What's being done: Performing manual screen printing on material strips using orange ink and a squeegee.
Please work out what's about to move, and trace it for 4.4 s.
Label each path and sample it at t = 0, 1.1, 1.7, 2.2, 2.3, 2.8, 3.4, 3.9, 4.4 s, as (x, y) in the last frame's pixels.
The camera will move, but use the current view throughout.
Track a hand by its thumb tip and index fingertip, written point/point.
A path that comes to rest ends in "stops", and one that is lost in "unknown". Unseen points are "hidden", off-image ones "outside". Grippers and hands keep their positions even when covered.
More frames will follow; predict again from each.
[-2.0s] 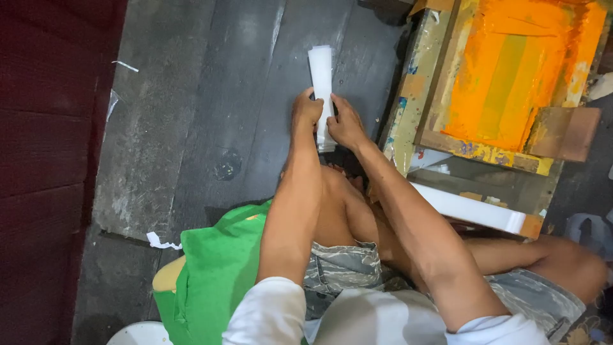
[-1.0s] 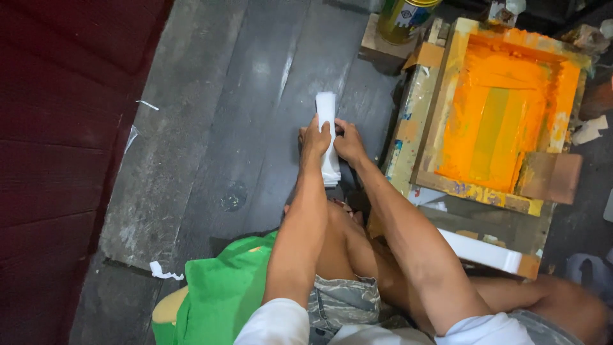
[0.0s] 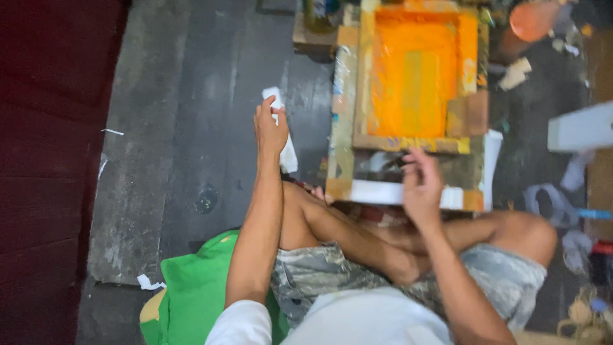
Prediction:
single translucent white strip: hidden (422, 196) (461, 206) (458, 218) (455, 220) (428, 193) (424, 182) (413, 182) (441, 165)
left hand: (283, 110)/(275, 98) (393, 190)/(385, 189) (411, 210)/(408, 206) (410, 219)/(402, 207) (409, 224)/(401, 210) (377, 192)/(362, 165) (375, 172)/(383, 166) (360, 176)/(368, 167) (398, 183)/(380, 142)
right hand: (410, 167)/(410, 148) (441, 192)/(459, 173) (466, 207)/(448, 196) (500, 207)/(488, 200) (494, 205)/(489, 198) (471, 196)/(466, 187) (469, 184)/(462, 179) (455, 172)/(445, 166) (487, 196)/(478, 186)

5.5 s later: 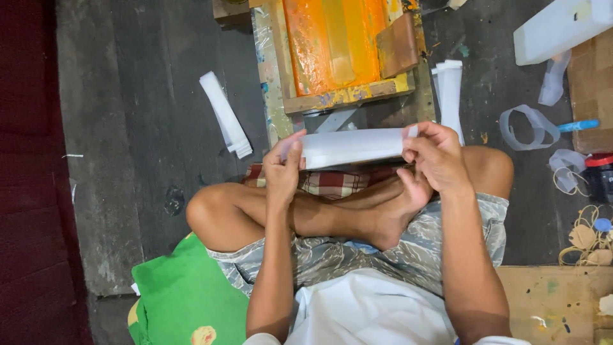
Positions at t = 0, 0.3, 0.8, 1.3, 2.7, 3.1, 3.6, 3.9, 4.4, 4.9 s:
single translucent white strip: (350, 143) (374, 139) (340, 147) (367, 139) (345, 116) (328, 76) (333, 66) (333, 67) (335, 68) (342, 101)
wooden printing screen with orange ink: (340, 33) (340, 33) (340, 33) (340, 33) (332, 29) outside outside outside outside (329, 17)
left hand: (298, 142)/(305, 131) (323, 143)/(328, 132) (293, 149)/(298, 138) (359, 145)/(359, 138) (294, 113)/(280, 98) (266, 50)/(248, 34) (263, 31)/(245, 15) (261, 32)/(244, 17) (262, 32)/(247, 18) (288, 100)/(270, 84)
right hand: (405, 140)/(405, 133) (339, 145)/(338, 145) (382, 133)/(379, 129) (391, 131)/(386, 124) (366, 148)/(351, 142) (340, 134)/(337, 106) (347, 123)/(341, 111) (350, 120)/(343, 109) (352, 121)/(344, 108) (362, 134)/(349, 123)

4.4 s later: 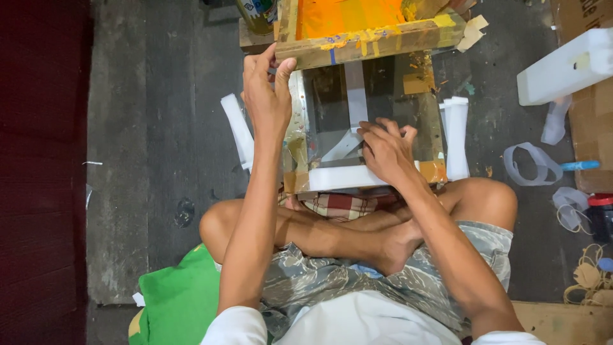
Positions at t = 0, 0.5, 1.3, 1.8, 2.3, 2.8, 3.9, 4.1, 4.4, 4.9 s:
single translucent white strip: (355, 94) (360, 126) hidden hidden hidden hidden hidden hidden hidden hidden
wooden printing screen with orange ink: (356, 10) (356, 48) (348, 49) stops
wooden squeegee: (427, 7) (427, 7) (408, 73) (348, 22) (346, 66) (354, 80) (352, 87) (350, 96) (348, 73) (345, 41)
left hand: (293, 59)/(278, 44) (308, 123)/(291, 105) (313, 77)/(293, 72) (302, 63)/(295, 61) (337, 92)/(325, 60) (336, 104)/(325, 68) (328, 101)/(335, 88) (331, 114)/(331, 94) (330, 97)/(320, 64) (323, 60)/(320, 23)
right hand: (368, 146)/(362, 133) (378, 159)/(366, 147) (400, 91)/(422, 81) (356, 40)/(353, 25) (360, 78)/(353, 70) (369, 101)/(372, 63) (371, 94)/(368, 89) (366, 108)/(365, 87) (366, 90)/(371, 54) (360, 51)/(358, 40)

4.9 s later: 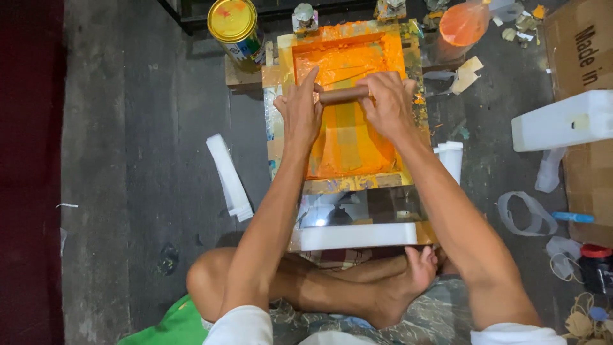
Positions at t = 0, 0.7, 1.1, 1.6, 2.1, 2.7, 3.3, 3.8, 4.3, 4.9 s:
wooden squeegee: (343, 95) (352, 152) (347, 109) (345, 103) (352, 160) (345, 98) (348, 121) (349, 146) (346, 91) (348, 129)
left hand: (318, 102)/(315, 67) (326, 163)/(322, 126) (325, 124)/(312, 85) (318, 106)/(325, 97) (325, 164)/(331, 146) (322, 117)/(316, 79) (322, 123)/(329, 113) (328, 161)/(323, 133) (321, 111)/(315, 74) (321, 130)/(329, 121)
right hand: (359, 96)/(356, 86) (373, 160)/(371, 139) (367, 122)/(374, 84) (365, 101)/(358, 92) (376, 159)/(369, 154) (368, 111)/(369, 73) (375, 119)/(364, 113) (370, 155)/(369, 129) (369, 103)/(370, 66) (371, 126)/(365, 121)

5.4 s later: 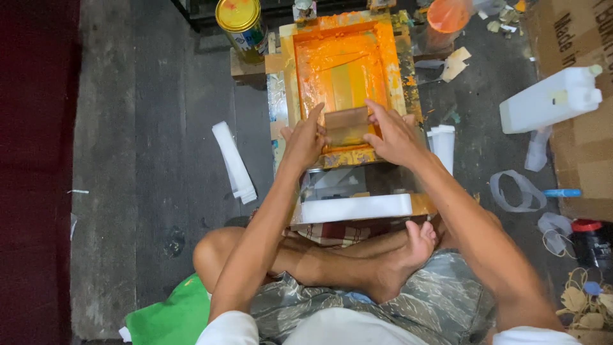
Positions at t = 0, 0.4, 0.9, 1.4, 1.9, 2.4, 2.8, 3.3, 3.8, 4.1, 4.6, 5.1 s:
wooden squeegee: (347, 125) (343, 79) (345, 104) (348, 135) (342, 84) (343, 93) (348, 143) (345, 100) (343, 86) (347, 126) (347, 123) (343, 77)
left hand: (324, 139)/(322, 105) (318, 98)/(316, 64) (322, 108)/(332, 97) (326, 146)/(324, 121) (322, 103)/(316, 69) (320, 96)/(323, 88) (323, 144)/(328, 134) (325, 120)/(319, 84) (321, 89)/(327, 82) (321, 130)/(331, 121) (326, 138)/(318, 107) (319, 86)/(326, 75)
right hand: (367, 136)/(367, 103) (362, 94)/(365, 55) (362, 104)/(357, 101) (366, 145)/(365, 117) (363, 99)/(368, 64) (363, 94)/(358, 84) (369, 141)/(365, 136) (363, 113)/(367, 75) (360, 87)/(360, 78) (366, 125)/(362, 119) (364, 135)/(366, 104) (358, 79)/(360, 67)

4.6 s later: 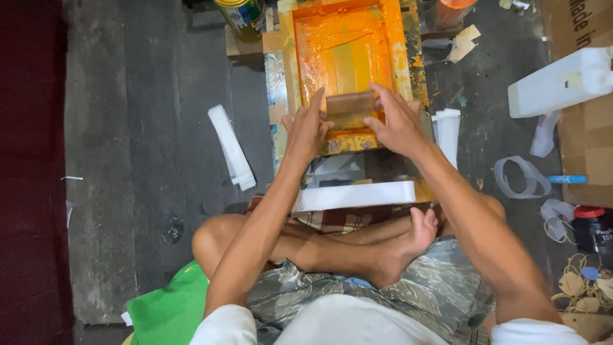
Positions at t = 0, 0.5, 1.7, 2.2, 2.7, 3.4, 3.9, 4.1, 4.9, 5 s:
single translucent white strip: hidden hidden hidden hidden hidden hidden hidden hidden (346, 120) (353, 142)
wooden printing screen with orange ink: (346, 69) (346, 69) (346, 69) (346, 69) (346, 69) (346, 69) (346, 69) (350, 73) (360, 32) (358, 43)
wooden squeegee: (351, 107) (347, 58) (348, 84) (345, 66) (354, 123) (411, 96) (411, 101) stops
left hand: (328, 124)/(320, 90) (321, 69)/(329, 56) (327, 104)/(321, 66) (319, 71)/(326, 62) (329, 135)/(334, 112) (324, 116)/(308, 97) (323, 156)/(300, 118) (313, 155)/(292, 121) (294, 83)/(254, 48) (301, 98)/(257, 58)
right hand: (367, 120)/(370, 87) (363, 61)/(365, 48) (367, 97)/(373, 58) (364, 63)/(362, 56) (377, 127)/(372, 111) (405, 112)/(424, 111) (401, 156)/(407, 150) (365, 173)/(364, 168) (364, 165)/(362, 163) (389, 170)/(389, 168)

